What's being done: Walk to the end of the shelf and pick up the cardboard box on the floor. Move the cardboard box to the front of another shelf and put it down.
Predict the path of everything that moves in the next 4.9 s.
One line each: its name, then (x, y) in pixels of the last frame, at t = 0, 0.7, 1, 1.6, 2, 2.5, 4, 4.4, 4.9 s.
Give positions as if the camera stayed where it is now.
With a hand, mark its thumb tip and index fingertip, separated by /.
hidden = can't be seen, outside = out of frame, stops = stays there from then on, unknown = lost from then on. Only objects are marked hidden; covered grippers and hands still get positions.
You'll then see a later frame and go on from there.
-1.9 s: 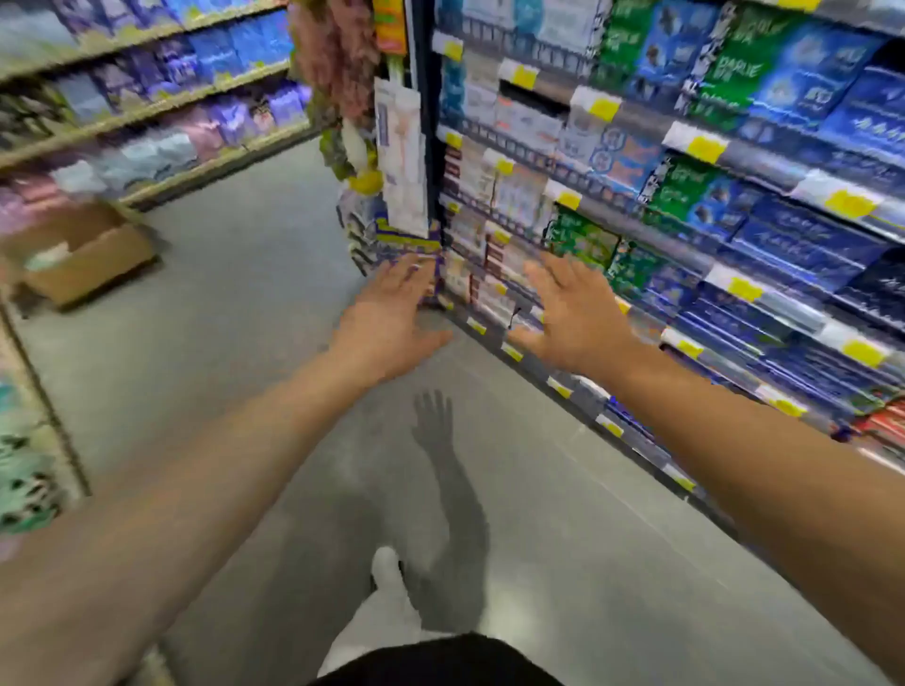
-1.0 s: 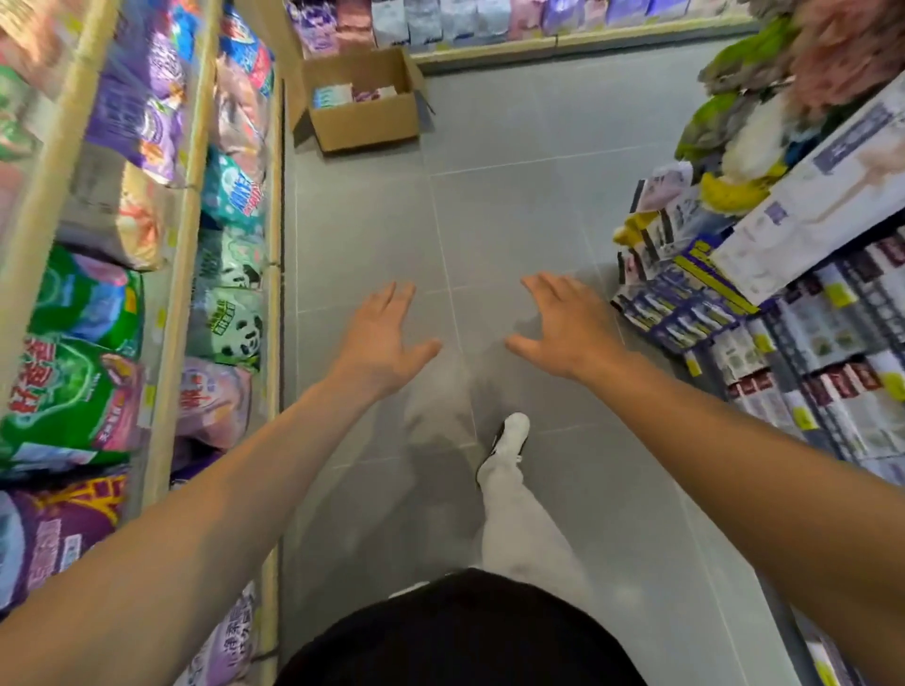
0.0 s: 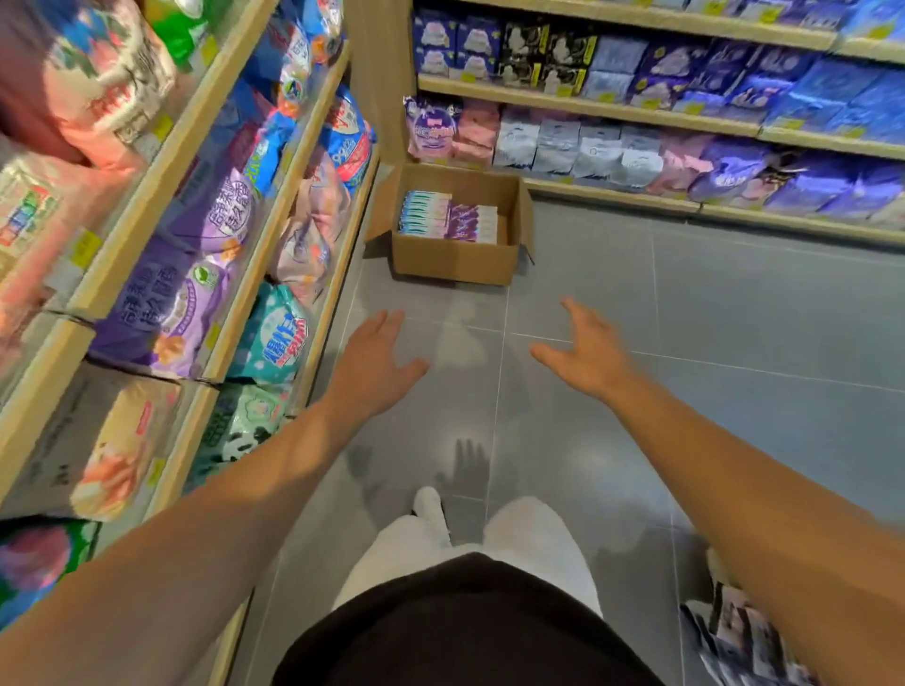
open cardboard box: (452, 226) (452, 226) (452, 226) (451, 221) (453, 232) (455, 230) (530, 276) (550, 430) outside
green and blue Darlie toothpaste box with pink end: hidden hidden (424, 236) (424, 236) (425, 236) (424, 235) (492, 218) (539, 347) (607, 596)
green and blue Darlie toothpaste box with pink end: hidden hidden (424, 228) (424, 228) (426, 228) (425, 227) (510, 212) (561, 351) (633, 622)
green and blue Darlie toothpaste box with pink end: hidden hidden (425, 218) (425, 218) (427, 218) (427, 217) (525, 203) (581, 352) (660, 652)
green and blue Darlie toothpaste box with yellow end: hidden hidden (426, 211) (426, 211) (427, 211) (428, 211) (540, 199) (599, 355) (684, 676)
green and blue Darlie toothpaste box with pink end: hidden hidden (427, 203) (427, 203) (429, 202) (430, 202) (555, 191) (619, 357) outside
green and blue Darlie toothpaste box with pink end: hidden hidden (428, 197) (428, 197) (430, 196) (431, 196) (569, 188) (639, 360) outside
left hand: (427, 355)/(397, 306) (436, 115)/(412, 101) (416, 116)/(402, 109) (429, 185)/(411, 181) (420, 200)/(402, 184) (407, 204)/(403, 181) (511, 151)/(553, 119) (587, 285)/(652, 279) (720, 591)/(823, 660)
right hand: (531, 346)/(566, 302) (511, 126)/(534, 115) (484, 119)/(498, 117) (492, 199)/(512, 193) (499, 216)/(516, 199) (512, 219)/(520, 198) (564, 339)/(626, 329) (527, 571)/(603, 620) outside

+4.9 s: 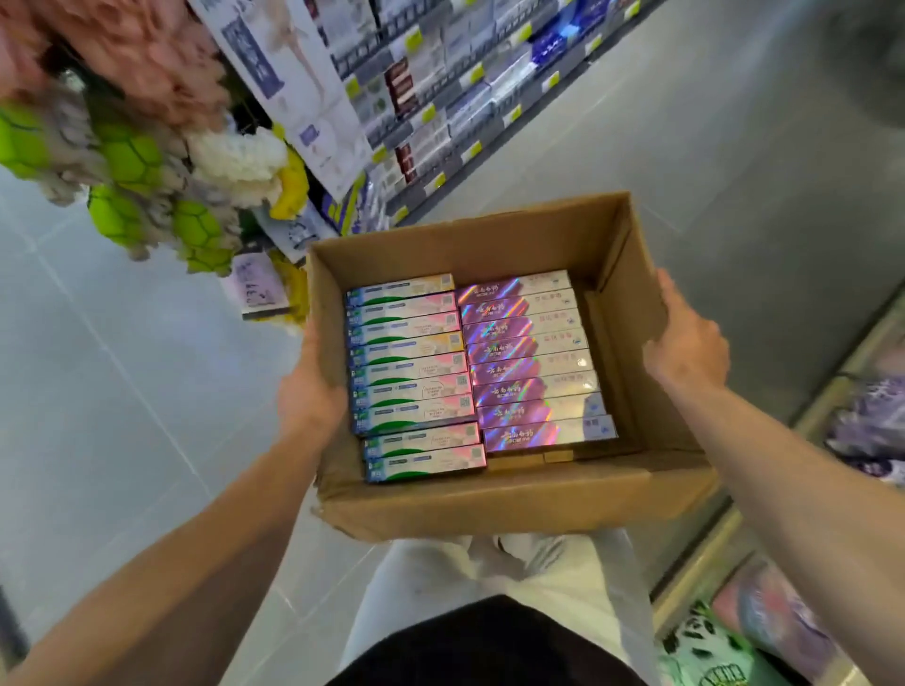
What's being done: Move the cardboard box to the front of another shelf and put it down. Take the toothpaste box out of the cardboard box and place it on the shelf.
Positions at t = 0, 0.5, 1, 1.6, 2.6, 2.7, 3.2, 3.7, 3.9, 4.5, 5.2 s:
open cardboard box: (498, 368) (653, 171) (700, 27) outside (635, 50) (631, 61) (607, 91) (596, 91) (596, 94) (586, 112) (586, 112)
green and blue Darlie toothpaste box with pink end: (413, 414) (549, 243) (611, 123) (662, 38) (612, 118) (608, 126) (588, 147) (578, 145) (579, 146) (569, 168) (569, 152)
green and blue Darlie toothpaste box with pink end: (410, 390) (566, 201) (631, 68) outside (617, 78) (613, 87) (591, 112) (582, 111) (582, 112) (574, 135) (574, 135)
green and blue Darlie toothpaste box with pink end: (409, 369) (570, 177) (633, 46) outside (612, 68) (608, 77) (587, 103) (577, 103) (578, 105) (568, 127) (568, 127)
green and blue Darlie toothpaste box with yellow end: (406, 349) (569, 159) (631, 31) outside (606, 63) (602, 72) (581, 99) (571, 99) (571, 101) (561, 121) (561, 121)
green and blue Darlie toothpaste box with pink end: (404, 330) (572, 136) (632, 11) outside (601, 55) (597, 64) (577, 93) (566, 93) (566, 95) (556, 114) (556, 114)
green and blue Darlie toothpaste box with pink end: (402, 310) (556, 135) (610, 24) outside (580, 78) (577, 87) (558, 111) (548, 110) stops
left hand: (330, 386)/(308, 313) (501, 186)/(483, 119) (587, 53)/(562, 4) outside (594, 89)/(573, 70) (591, 100)/(570, 77) (571, 123)/(556, 105) (560, 123)/(546, 108) (562, 127)/(545, 108) (591, 146)/(579, 139) (581, 123)/(568, 126)
right hand: (652, 338)/(666, 266) (803, 136)/(813, 77) outside outside (684, 17)/outside (678, 29)/(664, 7) (649, 63)/(638, 41) (636, 63)/(628, 38) (635, 65)/(628, 37) (604, 112)/(592, 111) (593, 121)/(579, 123)

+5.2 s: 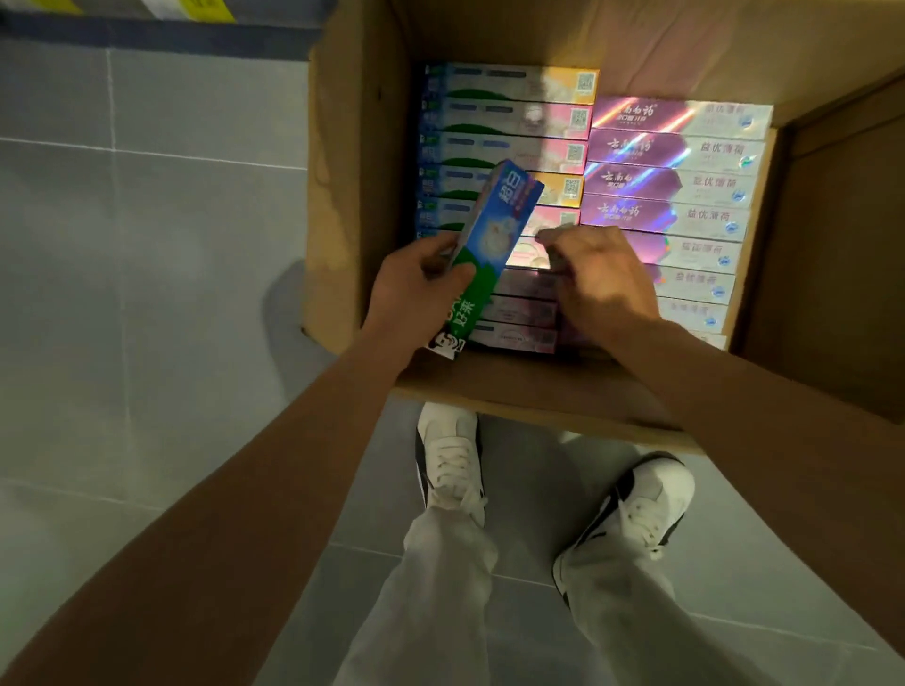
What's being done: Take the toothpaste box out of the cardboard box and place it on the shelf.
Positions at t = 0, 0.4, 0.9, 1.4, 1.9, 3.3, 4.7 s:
right hand: (571, 275)/(548, 237) (564, 283)/(558, 272) outside unknown

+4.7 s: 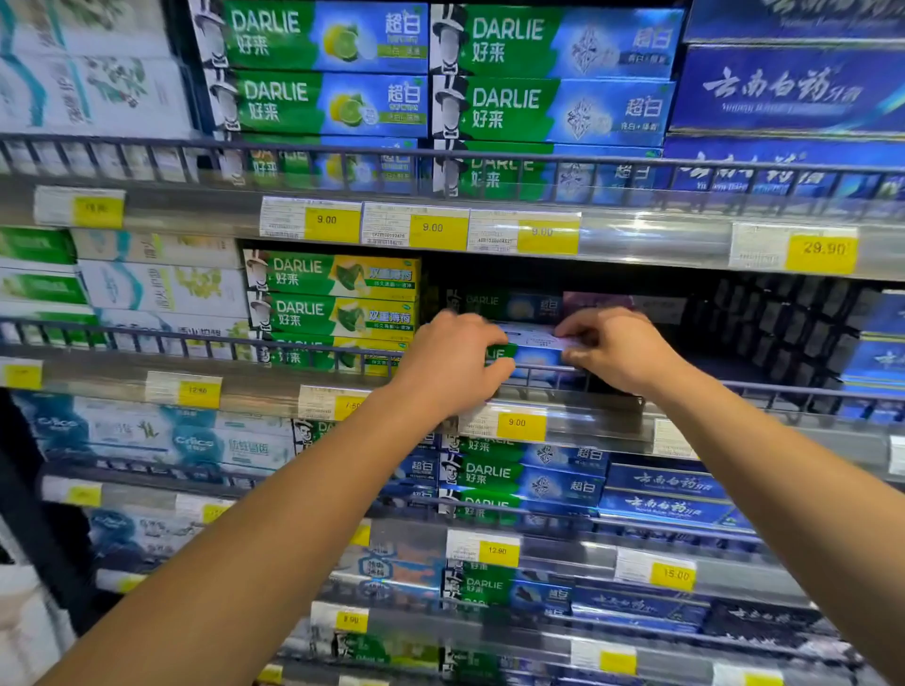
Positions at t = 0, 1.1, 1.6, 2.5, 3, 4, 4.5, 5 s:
left hand: (511, 356)/(505, 333) (650, 653)/(617, 589) outside outside outside outside outside outside
right hand: (560, 353)/(554, 333) (680, 658)/(667, 602) outside outside outside outside outside outside

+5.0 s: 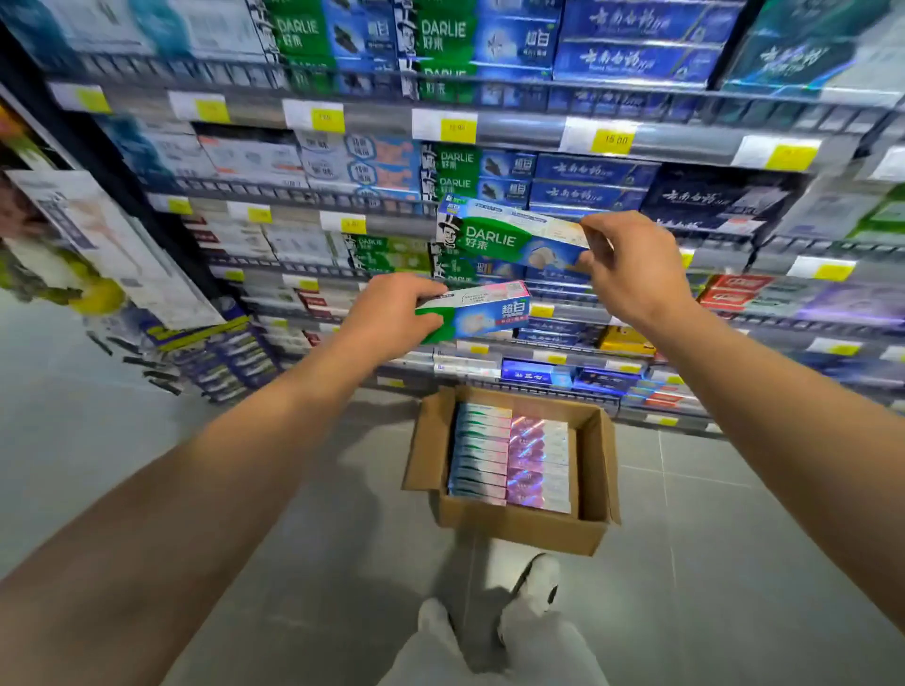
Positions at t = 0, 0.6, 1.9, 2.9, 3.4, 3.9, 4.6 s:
green and blue Darlie toothpaste box with pink end: (464, 314) (409, 116) outside outside outside outside outside
green and blue Darlie toothpaste box with yellow end: (515, 239) (515, 14) outside hidden hidden outside outside
left hand: (440, 316)/(443, 284) (374, 110)/(376, 62) outside outside outside outside outside
right hand: (581, 255)/(588, 254) (639, 21)/(641, 20) outside outside outside outside outside

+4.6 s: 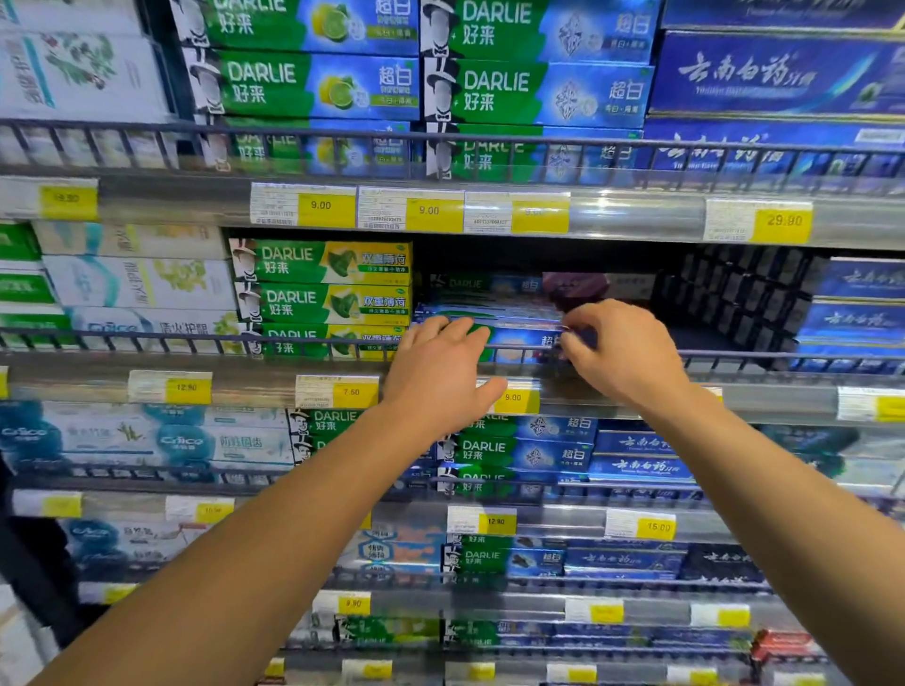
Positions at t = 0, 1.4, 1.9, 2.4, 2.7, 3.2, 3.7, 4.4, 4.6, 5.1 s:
green and blue Darlie toothpaste box with pink end: outside outside outside outside outside outside outside outside outside (761, 639)
left hand: (503, 372)/(486, 317) outside outside outside outside outside outside outside outside outside
right hand: (563, 333)/(561, 320) outside outside outside outside outside outside outside outside (847, 663)/(830, 623)

